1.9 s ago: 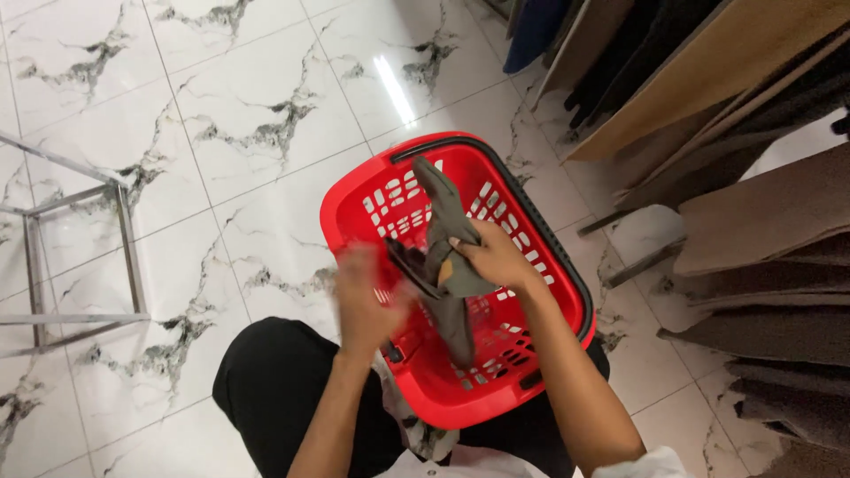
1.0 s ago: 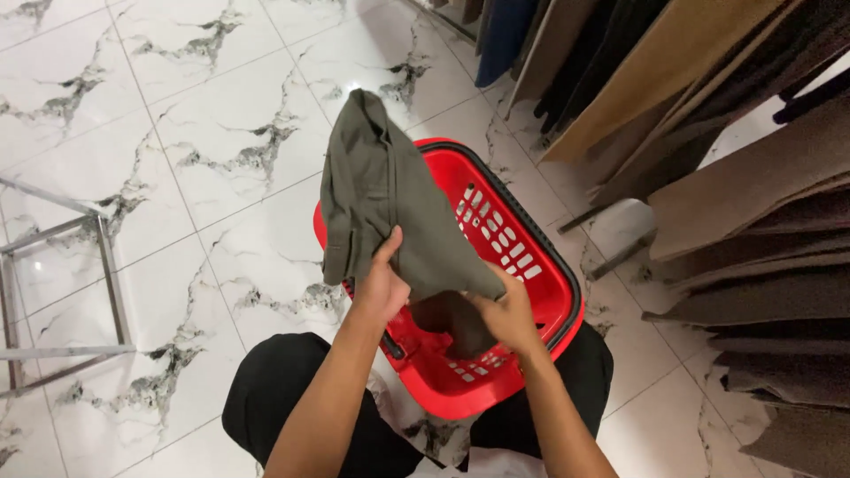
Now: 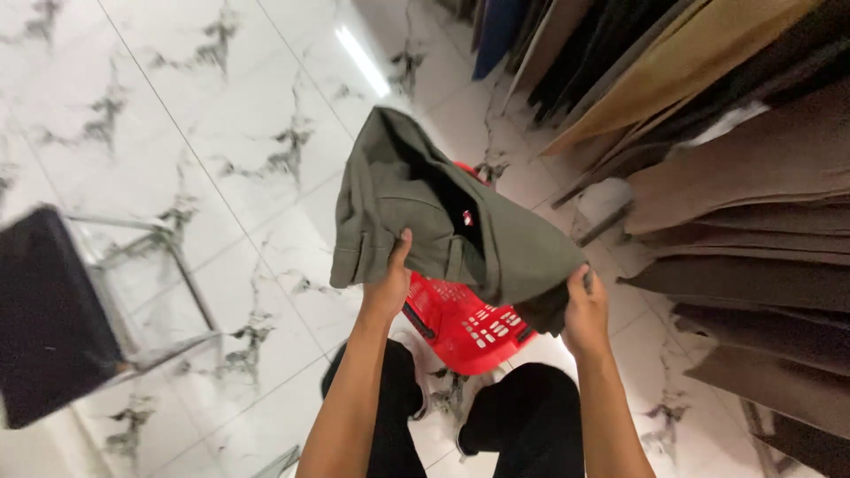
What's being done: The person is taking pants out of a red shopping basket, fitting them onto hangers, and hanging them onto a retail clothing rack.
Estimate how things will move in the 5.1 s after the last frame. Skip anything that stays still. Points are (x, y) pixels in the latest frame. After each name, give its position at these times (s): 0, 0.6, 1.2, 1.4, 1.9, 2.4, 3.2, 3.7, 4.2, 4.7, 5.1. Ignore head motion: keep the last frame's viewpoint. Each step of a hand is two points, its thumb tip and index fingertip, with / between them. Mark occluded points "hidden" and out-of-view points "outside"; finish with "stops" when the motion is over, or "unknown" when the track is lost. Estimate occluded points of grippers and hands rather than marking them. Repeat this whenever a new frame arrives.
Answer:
right hand: (582, 258)/(557, 254) outside unknown

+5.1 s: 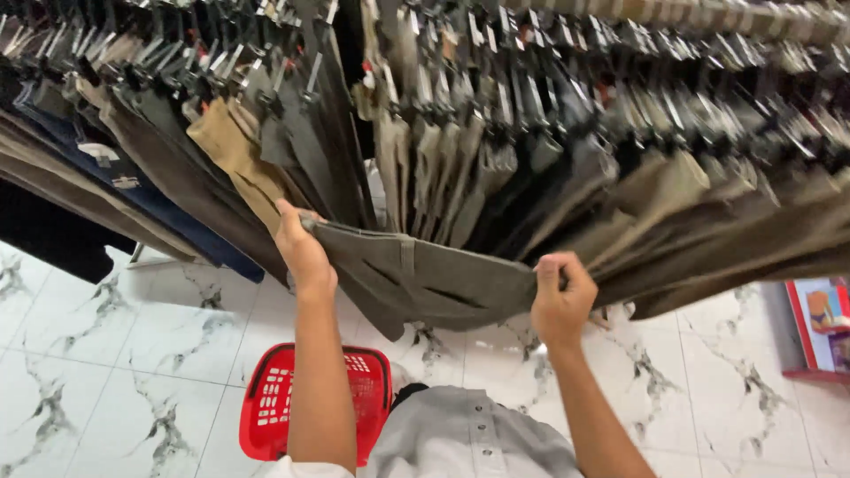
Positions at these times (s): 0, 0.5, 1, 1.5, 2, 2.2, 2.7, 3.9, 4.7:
olive green pants: (422, 279) (336, 238) (322, 220) (333, 199) (333, 202) (339, 215) (355, 256) (479, 423) (477, 406)
black and metal clip hanger: hidden hidden (303, 36) (317, 35) (324, 54) (330, 134) (360, 223) (506, 359) (530, 360)
left hand: (278, 201)/(315, 224) (192, 203)/(236, 218) (200, 188)/(240, 203) (236, 167)/(268, 193) (247, 167)/(275, 196) (253, 171)/(277, 201) (256, 185)/(299, 185) (406, 316)/(419, 357) (420, 329)/(437, 357)
right hand: (548, 252)/(538, 271) (413, 225)/(425, 242) (314, 150)/(330, 131) (299, 81)/(301, 82) (322, 120)/(317, 123) (366, 194)/(361, 185) (450, 271)/(398, 249) (477, 458)/(488, 412) (501, 363)/(498, 339)

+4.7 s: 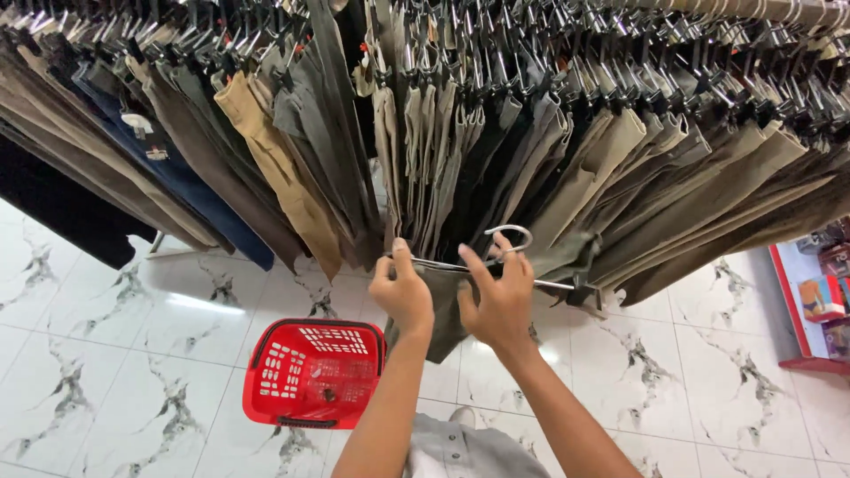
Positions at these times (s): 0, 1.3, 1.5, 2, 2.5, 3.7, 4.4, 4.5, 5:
olive green pants: (448, 312) (468, 326) (467, 327) (470, 331) (482, 329) (487, 331) (481, 322) (478, 321) (464, 320)
black and metal clip hanger: (491, 274) (515, 263) (518, 266) (514, 271) (517, 277) (535, 287) (559, 274) (557, 272) (543, 270)
left hand: (400, 247)/(414, 273) (446, 275)/(442, 284) (452, 282)/(444, 293) (478, 302)/(447, 278) (476, 283)/(471, 287) (461, 297)/(454, 305) (451, 303)/(414, 299) (446, 302)/(413, 297) (440, 281)/(440, 277)
right hand: (467, 277)/(462, 250) (492, 253)/(508, 273) (499, 257)/(508, 281) (494, 269)/(499, 286) (528, 272)/(506, 270) (495, 241)/(490, 278) (467, 288)/(468, 275) (465, 284)/(467, 274) (469, 271)/(477, 258)

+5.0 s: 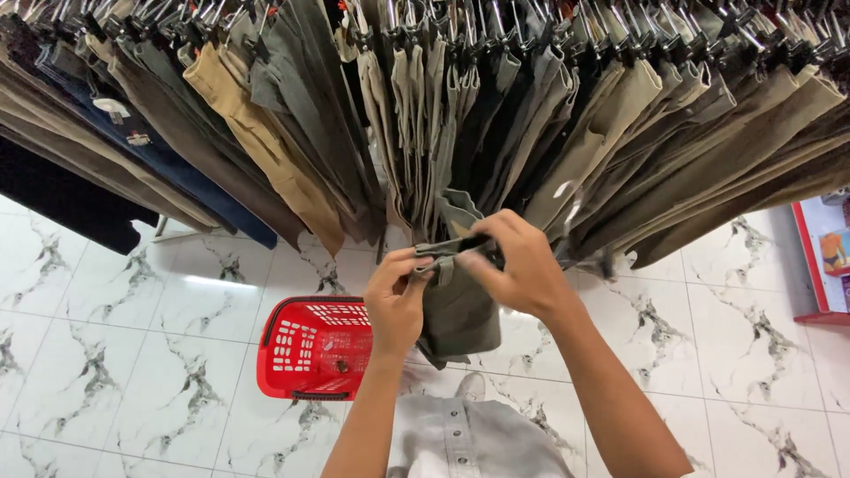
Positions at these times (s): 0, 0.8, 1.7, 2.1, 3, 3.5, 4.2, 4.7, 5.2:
olive green pants: (458, 305) (463, 329) (466, 308) (456, 317) (463, 326) (454, 323) (494, 311) (544, 321) (524, 301)
black and metal clip hanger: (542, 250) (510, 249) (522, 241) (522, 232) (501, 230) (483, 232) (476, 224) (542, 207) (551, 211)
left hand: (432, 265)/(432, 261) (456, 284)/(449, 264) (437, 269)/(433, 239) (446, 267)/(444, 262) (441, 267)/(450, 272) (439, 275)/(449, 286) (394, 236)/(365, 197) (418, 277)/(416, 252) (396, 232)/(404, 224)
right hand: (462, 254)/(471, 239) (455, 231)/(454, 255) (511, 185)/(479, 243) (524, 179)/(488, 238) (481, 187)/(457, 247) (425, 263)/(452, 266) (558, 306)/(551, 301) (633, 297)/(648, 289) (634, 297)/(609, 247)

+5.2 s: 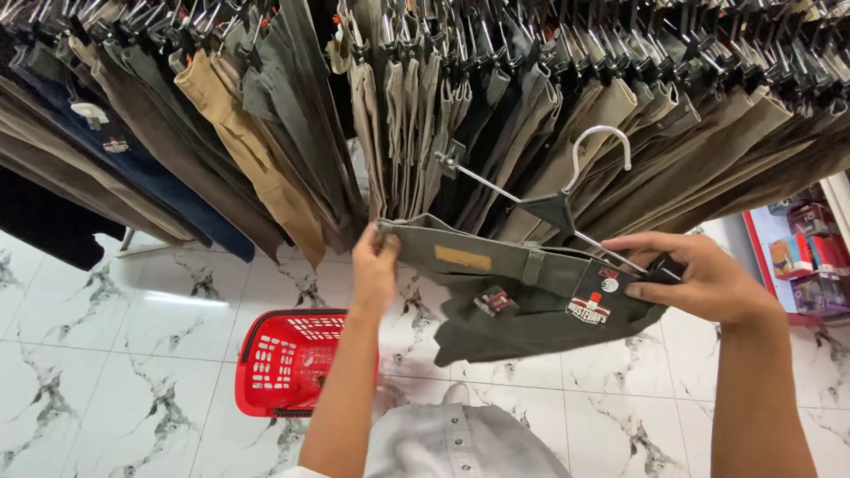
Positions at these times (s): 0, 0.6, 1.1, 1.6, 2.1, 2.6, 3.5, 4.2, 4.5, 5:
olive green pants: (525, 299) (503, 284) (488, 282) (479, 268) (465, 266) (446, 286) (486, 302) (483, 319) (482, 314) (487, 310)
black and metal clip hanger: (549, 212) (540, 228) (542, 235) (546, 240) (551, 222) (534, 253) (563, 249) (555, 264) (551, 262) (542, 266)
left hand: (397, 235)/(404, 228) (388, 217)/(387, 213) (387, 211)/(389, 221) (396, 205)/(409, 214) (421, 212)/(432, 224) (404, 214)/(406, 225) (438, 241)/(410, 225) (454, 277)/(451, 229) (465, 276)/(410, 213) (472, 283)/(446, 232)
right hand: (628, 291)/(603, 245) (621, 292)/(595, 252) (622, 281)/(598, 254) (587, 268)/(573, 252) (470, 237)/(482, 204) (452, 266)/(459, 246) (462, 250)/(485, 231) (504, 260)/(487, 222) (496, 261)/(475, 239) (489, 265)/(475, 251)

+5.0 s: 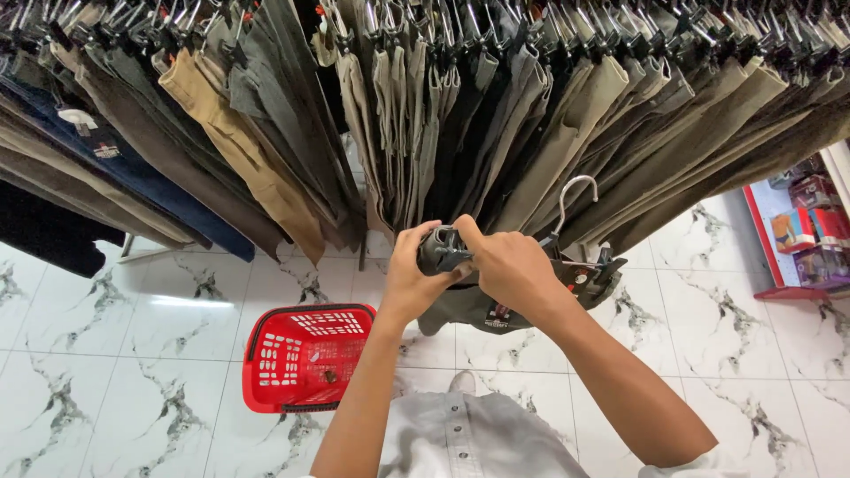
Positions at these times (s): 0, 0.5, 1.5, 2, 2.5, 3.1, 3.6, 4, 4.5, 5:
olive green pants: (485, 299) (481, 309) (477, 321) (480, 308) (494, 308) (483, 299) (482, 299) (481, 307) (445, 297) (462, 259)
black and metal clip hanger: (538, 252) (537, 256) (527, 266) (540, 265) (552, 260) (547, 258) (539, 253) (541, 259) (512, 241) (517, 243)
left hand: (468, 272)/(440, 222) (436, 264)/(446, 251) (431, 254)/(429, 252) (438, 261)/(433, 258) (454, 258)/(446, 254) (471, 286)/(411, 214) (439, 253)/(442, 244) (450, 257)/(449, 255) (432, 254)/(434, 238) (498, 298)/(512, 288)
right hand: (485, 253)/(470, 240) (481, 260)/(465, 235) (452, 246)/(453, 241) (456, 254)/(461, 239) (462, 263)/(469, 242) (475, 263)/(472, 234) (460, 261)/(461, 232) (464, 264)/(463, 239) (444, 265)/(438, 224) (492, 250)/(501, 240)

